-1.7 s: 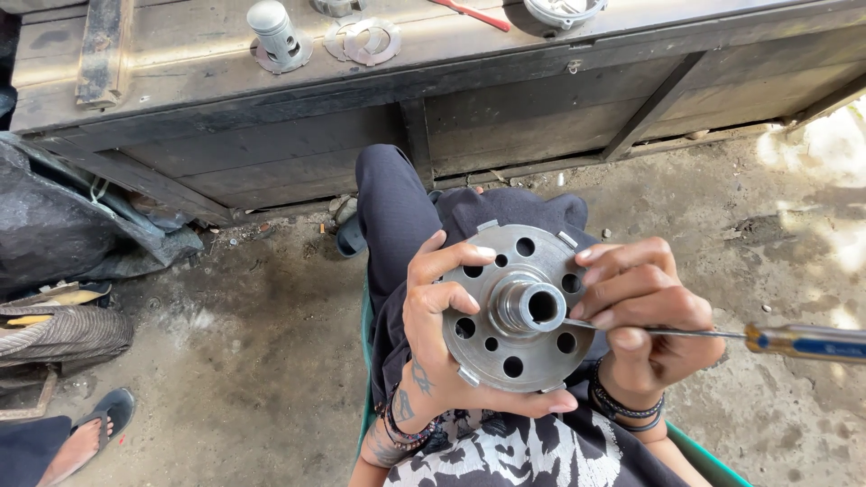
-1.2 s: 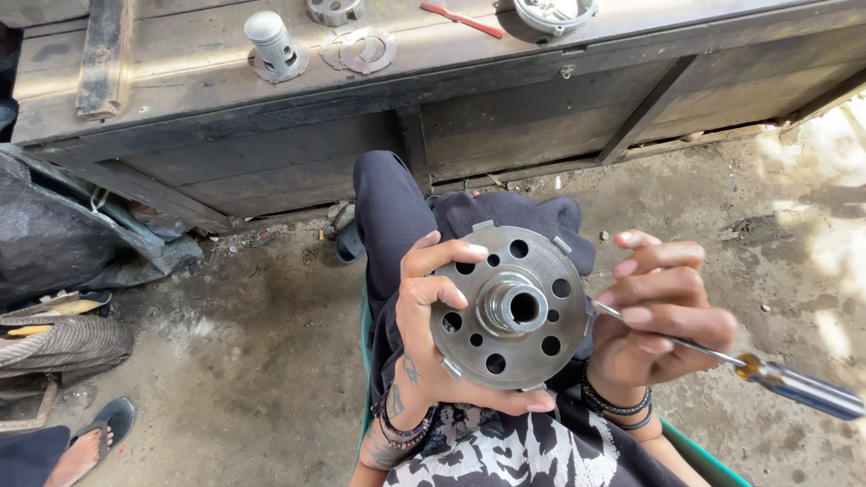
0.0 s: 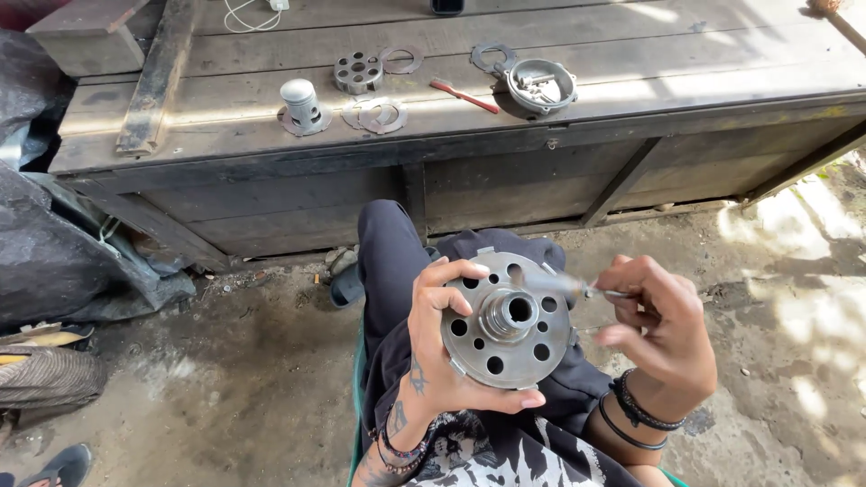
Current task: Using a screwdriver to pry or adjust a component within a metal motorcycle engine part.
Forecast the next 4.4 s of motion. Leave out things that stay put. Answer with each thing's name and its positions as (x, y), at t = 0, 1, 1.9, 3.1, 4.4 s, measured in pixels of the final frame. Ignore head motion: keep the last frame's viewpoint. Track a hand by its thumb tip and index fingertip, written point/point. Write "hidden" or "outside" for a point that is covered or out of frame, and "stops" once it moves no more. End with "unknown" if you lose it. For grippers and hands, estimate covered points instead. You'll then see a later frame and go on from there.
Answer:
round metal clutch plate with holes: (505, 319) (499, 317) (508, 312) (509, 307) (484, 335)
blue-handled screwdriver: (585, 288) (596, 307) (674, 325) (599, 265) (582, 264)
left hand: (540, 399)/(466, 311) (536, 382)/(476, 320) (510, 352)/(485, 315) (509, 323)/(532, 318) (478, 343)/(441, 288)
right hand: (600, 343)/(599, 294) (620, 308)/(605, 299) (684, 324)/(651, 312) (651, 261)/(602, 269) (569, 234)/(562, 200)

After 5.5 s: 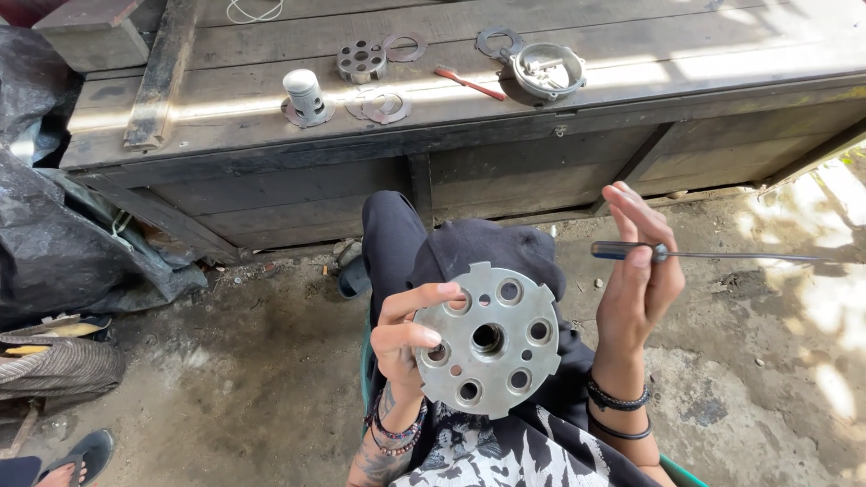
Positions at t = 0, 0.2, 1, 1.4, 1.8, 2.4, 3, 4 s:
round metal clutch plate with holes: (487, 338) (487, 342) (492, 353) (490, 353) (491, 358) stops
blue-handled screwdriver: (690, 254) (560, 271) (610, 276) (614, 289) (673, 289) (617, 280) (588, 273) (613, 294)
right hand: (644, 246)/(619, 200) (541, 264)/(522, 233) (597, 266)/(573, 230) (598, 254)/(571, 227) (613, 263)/(601, 216) (594, 262)/(581, 221) (584, 251)/(561, 229) (592, 256)/(568, 246)

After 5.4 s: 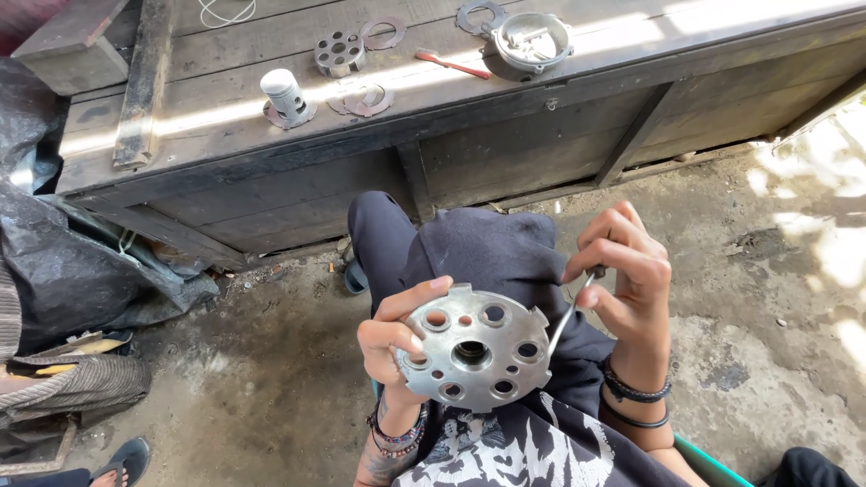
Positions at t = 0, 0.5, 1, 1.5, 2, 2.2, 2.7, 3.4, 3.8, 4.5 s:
blue-handled screwdriver: (585, 287) (577, 301) (594, 282) (600, 288) (591, 299) (591, 290) (606, 297) (594, 301) (603, 287) (632, 256)
left hand: (442, 353)/(415, 346) (446, 357)/(412, 342) (458, 355)/(422, 349) (460, 349)/(426, 352) (456, 345)/(421, 349) (453, 355)/(423, 352) (462, 351)/(429, 355) (463, 343)/(435, 357) (462, 340)/(434, 358) (461, 349)/(427, 352)
right hand: (582, 308)/(565, 281) (571, 329)/(558, 295) (589, 304)/(583, 269) (587, 314)/(587, 278) (581, 328)/(577, 293) (582, 314)/(580, 284) (586, 325)/(597, 281) (576, 319)/(595, 281) (583, 304)/(604, 267) (649, 252)/(654, 241)

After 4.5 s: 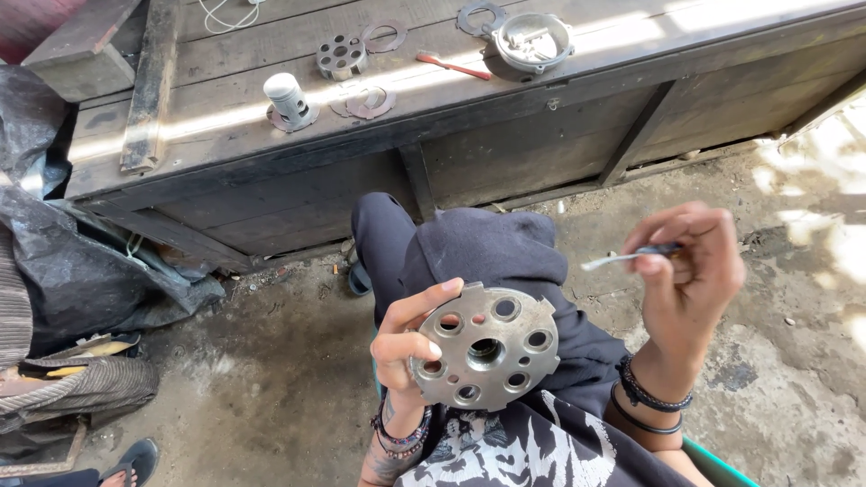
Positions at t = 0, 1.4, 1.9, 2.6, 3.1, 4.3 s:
round metal clutch plate with holes: (484, 349) (507, 347) (510, 349) (501, 346) (503, 348) (507, 342)
blue-handled screwdriver: (633, 254) (668, 371) (663, 349) (613, 306) (614, 307) (622, 382)
left hand: (463, 348)/(429, 351) (489, 352)/(470, 326) (487, 361)/(477, 325) (482, 351)/(459, 310) (486, 352)/(466, 313) (485, 332)/(465, 298)
right hand: (650, 250)/(656, 239) (735, 410)/(735, 375) (730, 375)/(710, 331) (644, 318)/(635, 285) (639, 306)/(631, 289) (675, 424)/(681, 391)

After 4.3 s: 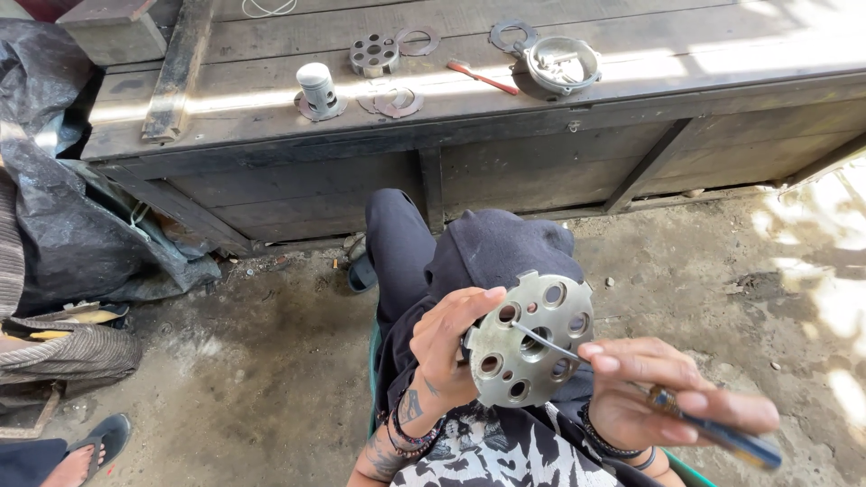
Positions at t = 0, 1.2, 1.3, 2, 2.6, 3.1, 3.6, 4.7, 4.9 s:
blue-handled screwdriver: (643, 390) (639, 399) (629, 406) (638, 368) (642, 360) (653, 352) (643, 357) (665, 410) (628, 390)
left hand: (508, 330)/(493, 294) (520, 326)/(508, 294) (522, 330)/(507, 291) (517, 334)/(504, 292) (516, 330)/(504, 286) (515, 331)/(504, 293) (509, 332)/(504, 298) (493, 320)/(484, 289) (507, 320)/(495, 292)
right hand: (695, 434)/(701, 404) (682, 461)/(640, 412) (648, 439)/(666, 427) (690, 406)/(690, 375) (688, 396)/(691, 369) (692, 377)/(697, 352) (690, 388)/(665, 351) (670, 429)/(690, 426) (645, 425)/(665, 402)

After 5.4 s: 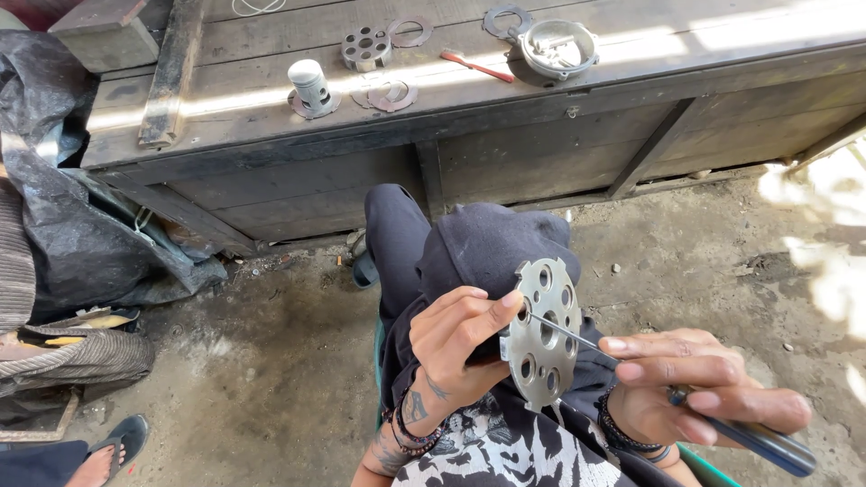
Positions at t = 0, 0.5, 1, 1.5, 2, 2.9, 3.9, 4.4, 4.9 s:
round metal clutch plate with holes: (544, 333) (546, 329) (550, 338) (550, 337) (538, 339) (529, 337) (492, 327) stops
blue-handled screwdriver: (663, 388) (653, 405) (709, 382) (694, 380) (670, 356) (630, 358) (649, 309) (630, 275) (718, 289)
left hand: (526, 325)/(514, 296) (520, 316)/(521, 301) (538, 318)/(543, 322) (538, 325)/(541, 317) (516, 325)/(508, 289) (503, 317)/(492, 279) (464, 314)/(439, 271) (466, 322)/(450, 281) (467, 325)/(451, 284)
right hand: (701, 427)/(715, 400) (674, 456)/(685, 410) (774, 438)/(760, 381) (745, 427)/(740, 383) (660, 375)/(665, 378) (639, 383)/(620, 365) (691, 312)/(677, 302) (659, 278)/(650, 264) (733, 298)/(719, 287)

